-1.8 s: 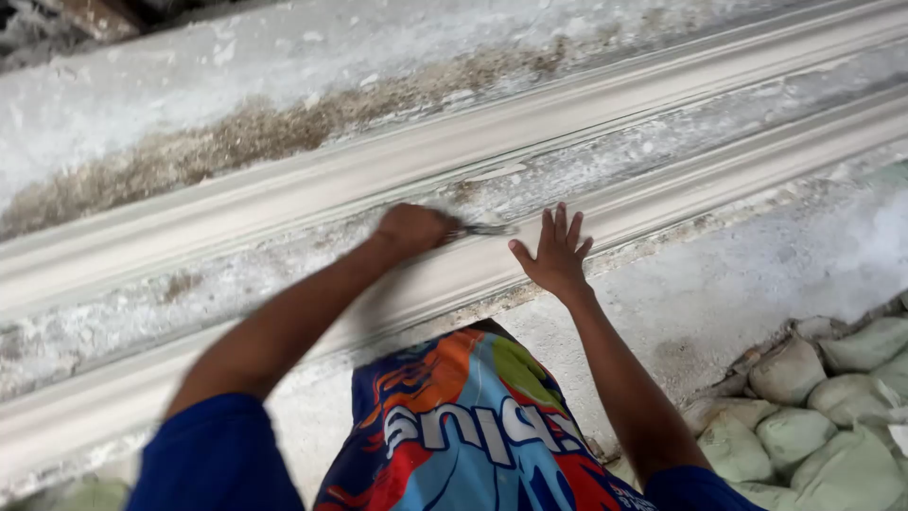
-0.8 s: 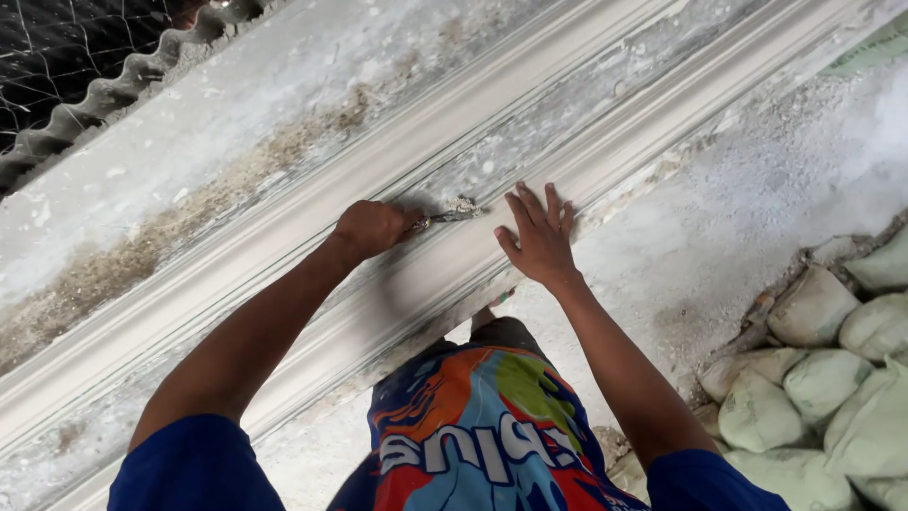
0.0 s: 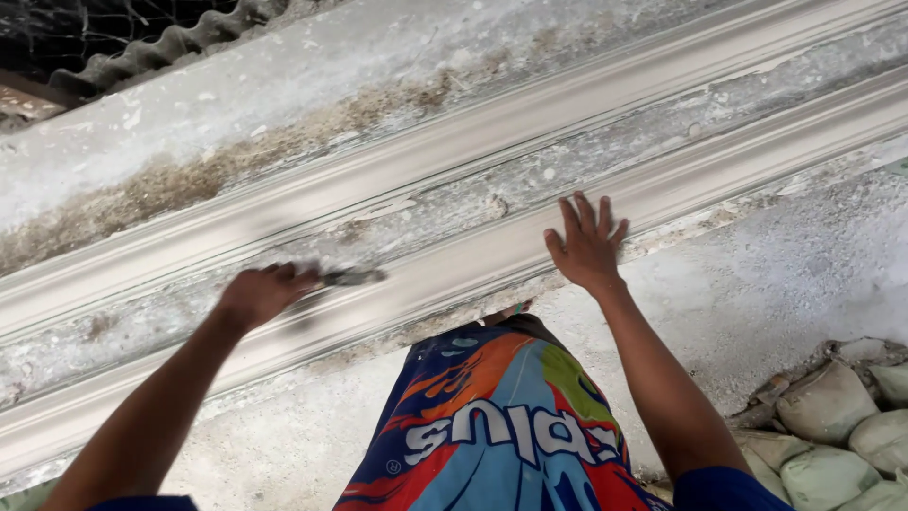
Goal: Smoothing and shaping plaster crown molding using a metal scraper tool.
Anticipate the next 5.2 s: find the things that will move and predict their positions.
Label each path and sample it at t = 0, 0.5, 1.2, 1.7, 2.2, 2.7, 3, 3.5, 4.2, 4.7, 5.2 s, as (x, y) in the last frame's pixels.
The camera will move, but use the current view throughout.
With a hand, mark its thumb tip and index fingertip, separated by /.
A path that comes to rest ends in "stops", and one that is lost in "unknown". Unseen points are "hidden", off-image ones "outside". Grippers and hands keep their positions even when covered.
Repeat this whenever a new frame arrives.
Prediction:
metal scraper: (335, 278) (444, 232) (562, 190) (515, 232) (589, 215) (627, 202) (595, 216) (595, 215) (595, 222) (615, 221) (615, 215)
left hand: (308, 291)/(317, 278) (414, 241)/(428, 233) (544, 192)/(541, 188) (489, 239)/(494, 227) (565, 227)/(565, 212) (600, 206)/(605, 198) (568, 222)/(569, 212) (560, 227)/(573, 212) (569, 233)/(578, 218) (585, 228)/(595, 218) (578, 221)/(597, 213)
right hand: (549, 233)/(563, 201) (556, 245)/(572, 208) (657, 221)/(676, 187) (727, 192)/(743, 163) (743, 193)/(749, 165) (728, 206)/(745, 166) (720, 216)/(747, 167) (746, 207)/(775, 156) (798, 195)/(825, 141) stops

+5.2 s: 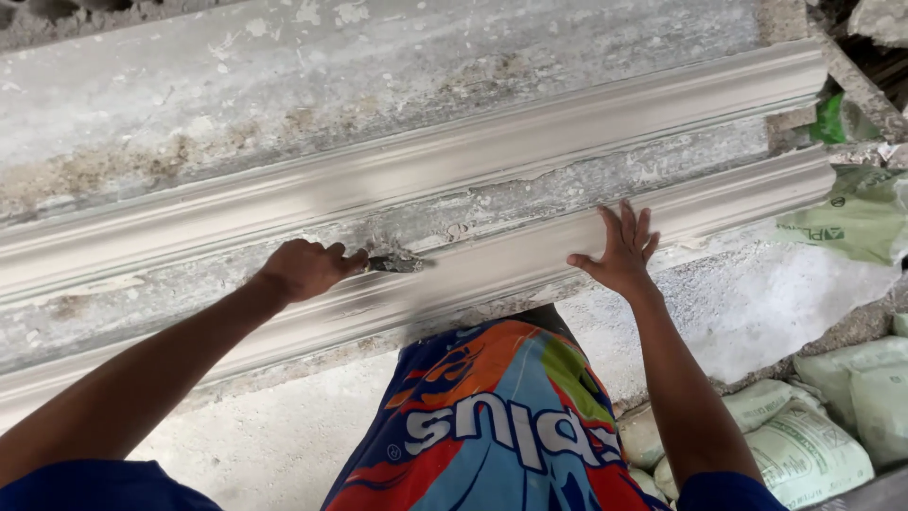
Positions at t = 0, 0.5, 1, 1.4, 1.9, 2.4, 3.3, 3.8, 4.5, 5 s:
metal scraper: (380, 263) (425, 230) (354, 247) (352, 247) (512, 202) (435, 249) (555, 225) (612, 209) (689, 185) (723, 180)
left hand: (334, 267)/(361, 258) (374, 250)/(404, 221) (328, 261)/(352, 257) (314, 258)/(341, 258) (473, 213)/(505, 202) (396, 254)/(420, 245) (515, 229)/(538, 223) (582, 211)/(598, 204) (663, 183)/(673, 178) (699, 174)/(694, 179)
right hand: (567, 258)/(599, 208) (566, 255)/(596, 204) (562, 254)/(594, 206) (566, 257)/(598, 211) (570, 259)/(603, 213) (571, 260)/(605, 209) (693, 251)/(718, 235) (704, 229)/(755, 203) stops

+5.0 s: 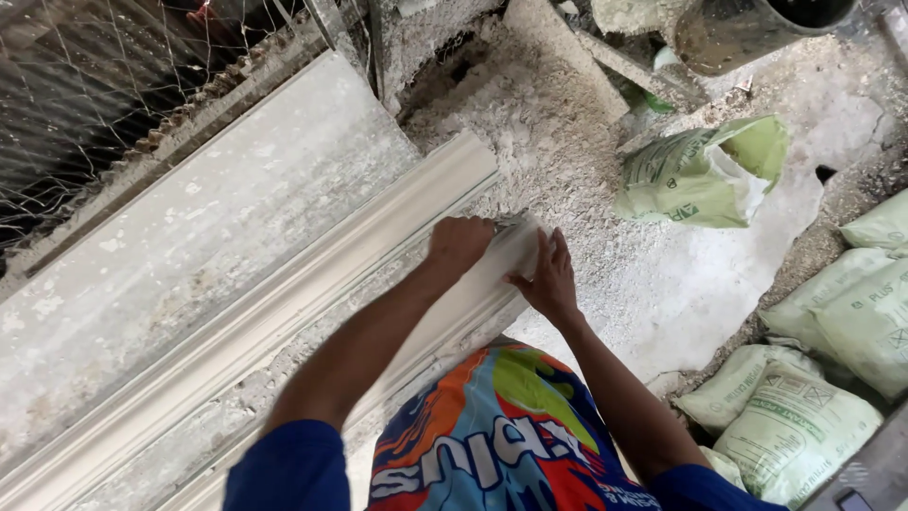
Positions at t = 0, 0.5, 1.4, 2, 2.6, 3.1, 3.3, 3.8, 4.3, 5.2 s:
metal scraper: (501, 223) (514, 221) (508, 223) (457, 242) (473, 235) (408, 323) (419, 337) (469, 344) (549, 321) (623, 249)
left hand: (474, 232)/(477, 234) (490, 235)/(495, 225) (494, 240)/(493, 226) (444, 249)/(456, 251) (464, 257)/(458, 248) (410, 347)/(403, 333) (415, 368)/(418, 346) (459, 382)/(466, 359) (548, 369)/(539, 338) (510, 244)/(494, 230)
right hand: (502, 279)/(539, 227) (507, 279)/(545, 227) (511, 278)/(548, 227) (509, 277)/(546, 227) (511, 276)/(556, 229) (507, 278)/(557, 234) (496, 294)/(515, 260) (504, 379)/(502, 384) (539, 349)/(536, 324) (641, 263)/(626, 248)

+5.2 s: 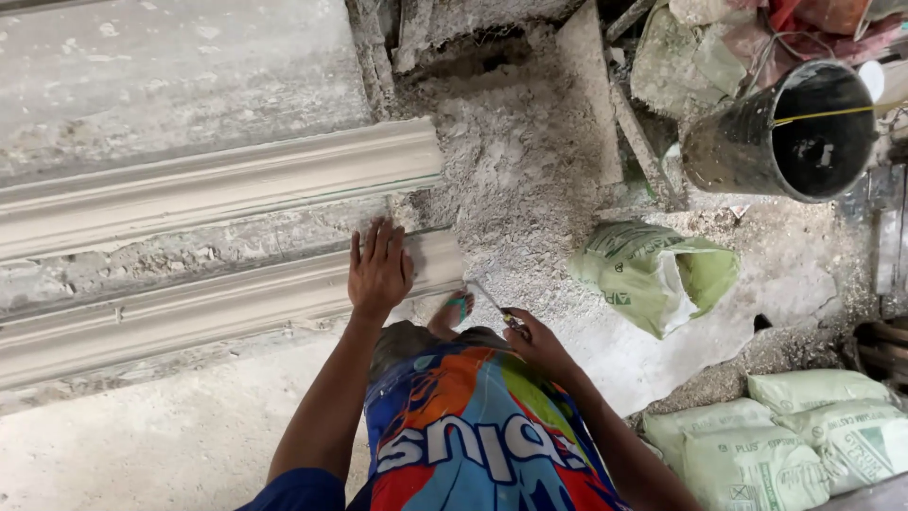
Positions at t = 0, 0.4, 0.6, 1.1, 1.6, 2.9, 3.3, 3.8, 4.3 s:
metal scraper: (501, 311) (495, 308) (500, 314) (499, 314) (493, 300) (487, 266) (487, 257) (483, 215) (472, 181)
right hand: (506, 332)/(505, 312) (495, 329)/(494, 309) (501, 334)/(500, 315) (496, 328)/(496, 308) (491, 319)/(493, 299) (492, 283)/(487, 270) (494, 273)/(487, 261) (486, 229)/(483, 219) (474, 196)/(473, 187)

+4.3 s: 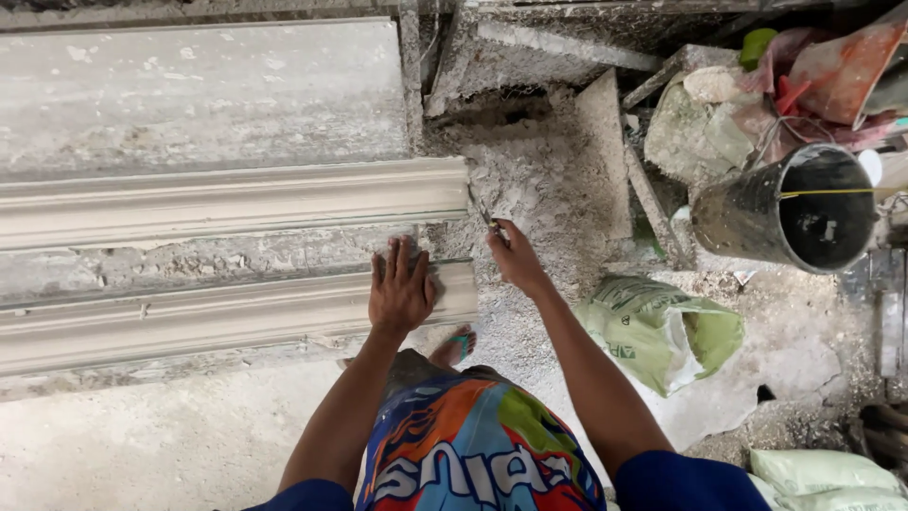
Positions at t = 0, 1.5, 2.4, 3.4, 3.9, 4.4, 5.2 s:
metal scraper: (488, 220) (502, 204) (530, 270) (424, 239) (392, 241) (411, 250) (123, 506)
left hand: (428, 275)/(425, 252) (428, 277)/(425, 254) (431, 274)/(427, 249) (415, 248)/(408, 249) (380, 242)/(364, 250) (398, 259)/(401, 253) outside
right hand: (489, 234)/(487, 226) (499, 193)/(499, 201) (530, 271)/(520, 286) (530, 306)/(517, 302) (563, 321)/(552, 316) (550, 317)/(542, 313) (309, 448)/(313, 446)

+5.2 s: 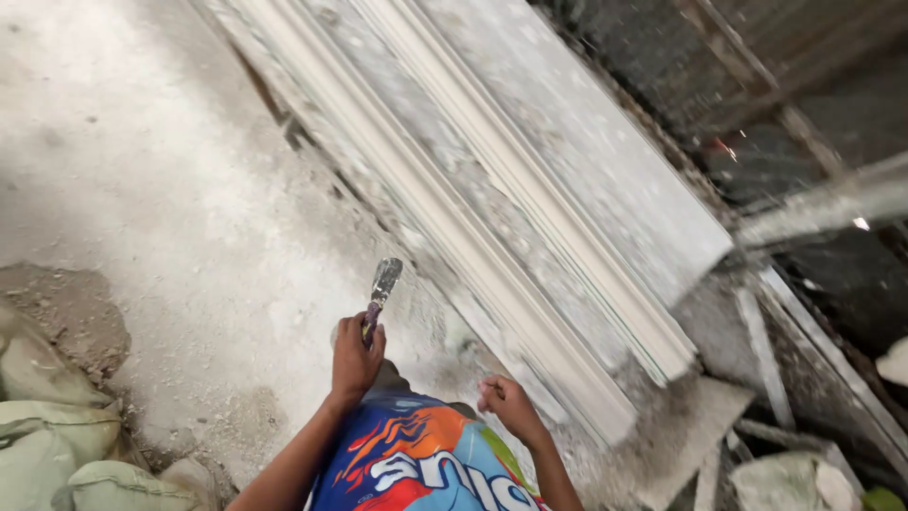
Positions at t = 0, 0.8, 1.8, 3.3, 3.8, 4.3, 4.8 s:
metal scraper: (377, 299) (211, 304) outside outside outside outside outside
left hand: (380, 330)/(370, 314) (228, 319)/(209, 310) outside outside outside outside outside
right hand: (483, 387)/(476, 388) (304, 288)/(311, 297) outside outside stops

